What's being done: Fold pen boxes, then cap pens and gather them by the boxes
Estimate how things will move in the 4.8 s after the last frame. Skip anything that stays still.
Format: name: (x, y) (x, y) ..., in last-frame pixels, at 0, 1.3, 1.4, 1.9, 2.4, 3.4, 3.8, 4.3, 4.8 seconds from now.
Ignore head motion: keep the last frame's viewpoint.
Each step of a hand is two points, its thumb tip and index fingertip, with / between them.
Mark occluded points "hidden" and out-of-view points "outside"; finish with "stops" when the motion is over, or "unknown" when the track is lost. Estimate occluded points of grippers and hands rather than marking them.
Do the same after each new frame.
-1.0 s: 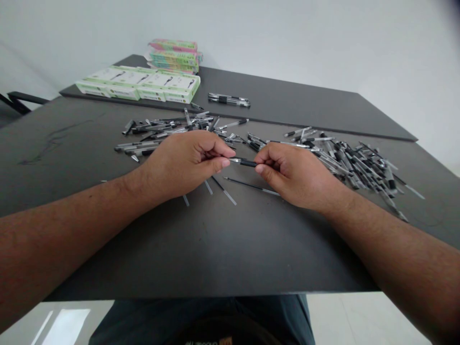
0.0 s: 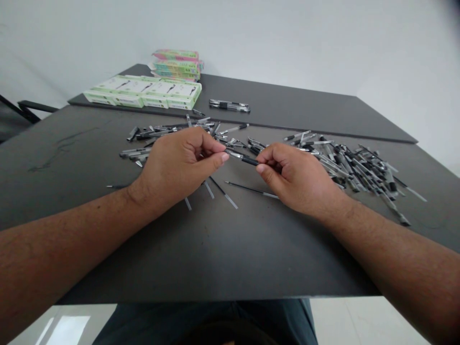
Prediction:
clear pen with black grip: (251, 161) (250, 166) (249, 165) (262, 142) (231, 112) (226, 103) (229, 102) stops
clear pen cap: (229, 152) (234, 161) (234, 161) hidden hidden hidden hidden hidden hidden
left hand: (224, 155)/(220, 156) (233, 164)/(218, 158) (232, 164)/(218, 158) (222, 156)/(219, 156) stops
right hand: (261, 168)/(259, 170) (257, 172)/(257, 175) (258, 171)/(256, 174) (271, 147)/(264, 146) (239, 111)/(235, 113) (236, 102)/(232, 101) (259, 136)/(254, 136) (281, 163)/(274, 162) (280, 173)/(275, 170)

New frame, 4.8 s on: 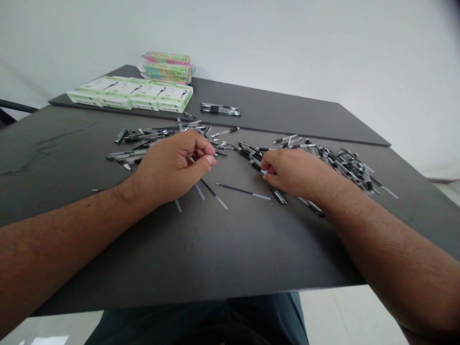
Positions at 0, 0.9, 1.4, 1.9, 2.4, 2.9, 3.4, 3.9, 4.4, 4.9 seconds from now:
pen barrel with black grip: (264, 172) (263, 172) (262, 156) (260, 175) (253, 186) (250, 185) (253, 183) (250, 185) (252, 183) (248, 182)
black ink refill: (243, 191) (243, 191) (243, 191) (243, 191) (243, 191) (239, 188) (239, 186) (237, 185) stops
right hand: (269, 175)/(265, 172) (265, 174)/(260, 171) (268, 162)/(258, 158) (261, 189)/(255, 185) (258, 191)/(253, 189) (258, 188)/(249, 186) (257, 186)/(252, 186) (257, 185)/(247, 182) (254, 186)/(249, 183) (255, 184)/(242, 178)

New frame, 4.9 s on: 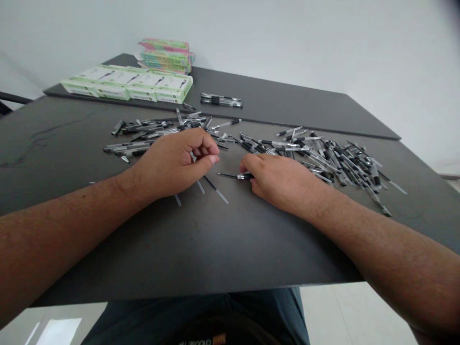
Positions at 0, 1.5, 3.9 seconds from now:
pen barrel with black grip: (249, 176) (252, 171) (257, 153)
black ink refill: (236, 176) (231, 167) hidden
right hand: (256, 178)/(243, 172) (250, 174)/(243, 172) (257, 155)/(246, 157)

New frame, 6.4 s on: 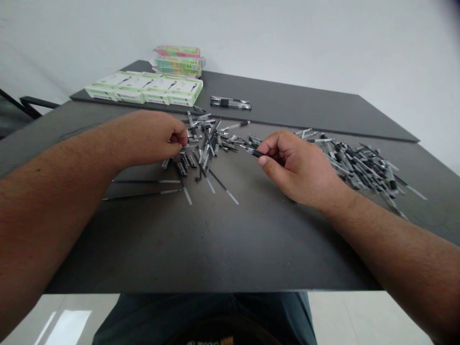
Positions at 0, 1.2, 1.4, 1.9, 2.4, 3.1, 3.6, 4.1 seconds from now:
pen barrel with black grip: (258, 154) (254, 160) (254, 161) (253, 162) (253, 166) (250, 169) stops
silver pen tip: (186, 146) hidden hidden (229, 157) (233, 163) (235, 167) stops
left hand: (178, 147)/(182, 148) (220, 163)/(222, 162) (223, 160)/(224, 161) (225, 156)/(222, 159) (227, 162)/(225, 164) (230, 166)/(228, 169) stops
right hand: (261, 162)/(260, 159) (258, 167)/(255, 165) (258, 168)/(255, 166) (258, 168)/(254, 167) (256, 170)/(253, 170) (254, 173)/(249, 172) (252, 172)/(245, 174) (248, 175)/(246, 179)

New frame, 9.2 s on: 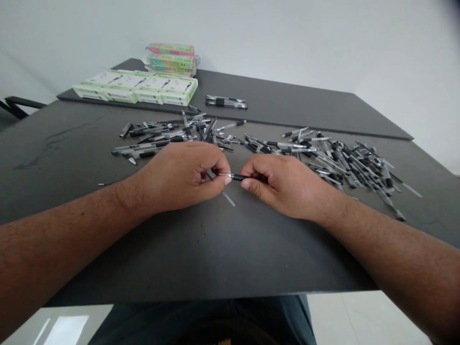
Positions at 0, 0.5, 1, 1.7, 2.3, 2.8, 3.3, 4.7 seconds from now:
pen barrel with black grip: (242, 178) (261, 156) (262, 155) (252, 170) (261, 160) (261, 154) (256, 158) (248, 164)
silver pen tip: (227, 175) (245, 148) (245, 145) (235, 164) (247, 151) (246, 144) (240, 153) (234, 160)
clear pen cap: hidden hidden (231, 160) (234, 177) (236, 168) (224, 149) (225, 147) (229, 159)
left hand: (223, 174)/(220, 176) (217, 164)/(226, 141) (220, 170)/(232, 152) (220, 173)/(236, 159) (224, 173)/(235, 160) (217, 150)/(223, 146) (218, 148)/(220, 142) (224, 160)/(229, 154)
right hand: (243, 182)/(243, 183) (256, 163)/(254, 162) (256, 162)/(254, 162) (247, 181)/(248, 176) (255, 172)/(254, 171) (254, 165)/(253, 159) (256, 161)/(247, 161) (252, 169)/(252, 169)

